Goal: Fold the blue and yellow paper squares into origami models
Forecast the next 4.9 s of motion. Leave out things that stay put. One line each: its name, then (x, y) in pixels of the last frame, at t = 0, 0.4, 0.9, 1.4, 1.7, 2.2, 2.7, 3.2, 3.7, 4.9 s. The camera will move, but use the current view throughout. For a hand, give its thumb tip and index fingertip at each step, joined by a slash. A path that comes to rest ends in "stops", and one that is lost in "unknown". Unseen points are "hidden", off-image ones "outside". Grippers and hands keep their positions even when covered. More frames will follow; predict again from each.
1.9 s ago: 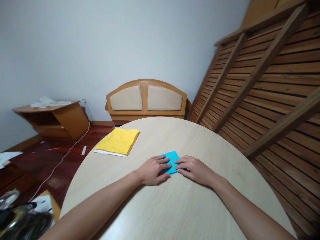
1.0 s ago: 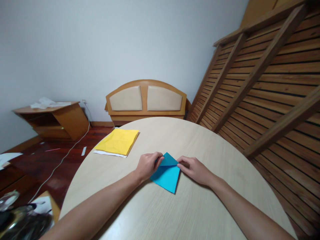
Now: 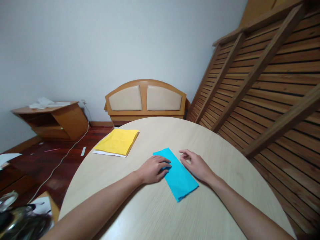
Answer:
blue paper square: (175, 173) (170, 169) (172, 160) (173, 160) (173, 159) (174, 155) (175, 156) (176, 156) (176, 162) (173, 164)
left hand: (168, 172)/(173, 168) (161, 166)/(169, 165) (171, 181)/(174, 169) (170, 179)/(173, 168) (171, 180)/(172, 169) (168, 167)/(167, 168) (163, 161)/(166, 155) (166, 168)/(172, 165) (165, 165)/(168, 161) (167, 166)/(168, 158)
right hand: (180, 158)/(178, 153) (180, 166)/(173, 163) (181, 168)/(177, 161) (179, 185)/(172, 163) (178, 181)/(173, 163) (178, 167)/(175, 165) (178, 162)/(180, 164) (179, 162)/(174, 158) (175, 174)/(169, 168) (174, 178)/(170, 159)

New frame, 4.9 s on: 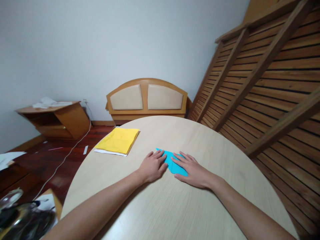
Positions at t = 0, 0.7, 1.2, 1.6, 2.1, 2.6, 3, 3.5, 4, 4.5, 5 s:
left hand: (167, 165)/(168, 157) (168, 171)/(165, 153) (168, 171)/(165, 152) (167, 171)/(168, 155) (166, 171)/(169, 157) (164, 168)/(171, 160) (167, 173)/(171, 165) (167, 172)/(167, 171) (168, 173)/(171, 174) (168, 178)/(177, 168) (166, 178)/(173, 176)
right hand: (175, 177)/(170, 158) (188, 181)/(180, 160) (194, 166)/(184, 159) (189, 168)/(183, 162) (188, 174)/(179, 171) (187, 172)/(178, 168) (185, 169)/(178, 167) (177, 174)/(173, 170) (177, 172)/(172, 171) (181, 158)/(178, 153) (179, 159)/(176, 157)

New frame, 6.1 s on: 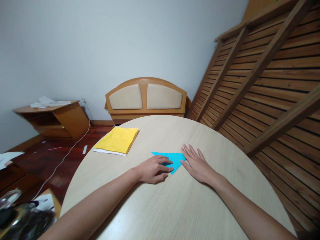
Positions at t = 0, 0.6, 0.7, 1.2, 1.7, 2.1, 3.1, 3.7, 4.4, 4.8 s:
left hand: (168, 177)/(175, 173) (167, 167)/(170, 155) (167, 167)/(168, 154) (162, 158)/(156, 147) (153, 150)/(150, 143) (171, 170)/(173, 166) (168, 171)/(171, 166) (167, 173)/(171, 165) (167, 169)/(172, 164) (166, 169)/(172, 163)
right hand: (181, 161)/(180, 150) (170, 171)/(171, 155) (169, 172)/(171, 155) (169, 170)/(171, 157) (169, 170)/(167, 157) (171, 168)/(169, 156) (175, 170)/(170, 164) (176, 170)/(171, 165) stops

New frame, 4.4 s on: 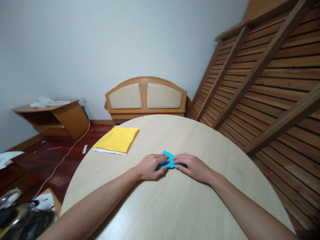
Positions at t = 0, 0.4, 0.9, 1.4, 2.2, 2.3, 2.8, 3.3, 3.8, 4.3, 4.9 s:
blue paper square: (169, 161) (169, 160) (169, 160) (169, 160) (168, 158) (169, 158) (170, 159) (169, 163) (171, 166) (174, 166) (174, 166)
left hand: (166, 169)/(172, 163) (166, 168)/(172, 163) (165, 169)/(171, 163) (167, 170)/(171, 163) (165, 164)/(168, 164) (166, 164)/(168, 165) (167, 164)/(170, 159) (162, 152)/(166, 148) (163, 152)/(165, 152) (166, 154)/(166, 156) (163, 150)/(165, 153)
right hand: (175, 167)/(171, 165) (175, 166)/(172, 165) (176, 166)/(173, 166) (176, 164)/(171, 164) (174, 164)/(169, 162) (173, 164)/(170, 163) (174, 160)/(172, 160) (180, 163)/(174, 162) (182, 165)/(175, 163) (185, 164)/(176, 162) (187, 163)/(178, 160)

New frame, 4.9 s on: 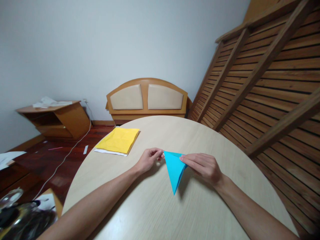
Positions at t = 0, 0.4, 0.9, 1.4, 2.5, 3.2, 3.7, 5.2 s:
blue paper square: (175, 167) (175, 171) (180, 170) (177, 164) (179, 181) (176, 167) (172, 166) (171, 164)
left hand: (164, 151)/(166, 154) (169, 160)/(170, 157) (170, 160)/(170, 160) (166, 155)/(166, 158) (171, 166)/(169, 171) (165, 157)/(167, 159) (165, 160)/(167, 157) (168, 171)/(173, 160)
right hand: (188, 164)/(179, 161) (186, 166)/(177, 162) (183, 158)/(177, 151) (184, 152)/(180, 148) (172, 163)/(172, 165) (181, 152)/(177, 153) (168, 175)/(168, 158) (168, 173)/(170, 153)

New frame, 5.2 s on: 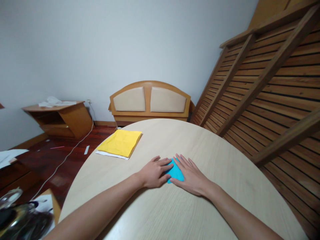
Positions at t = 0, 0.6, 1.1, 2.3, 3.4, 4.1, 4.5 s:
left hand: (171, 178)/(176, 167) (171, 178)/(176, 170) (171, 179)/(174, 169) (170, 180)/(176, 174) (172, 181)/(175, 174) (173, 178)/(171, 178) (170, 170)/(168, 172)
right hand: (171, 180)/(173, 159) (182, 185)/(180, 161) (183, 182)/(179, 168) (184, 180)/(182, 183) (180, 181)/(178, 179) (179, 177)/(176, 176) (179, 169)/(178, 169)

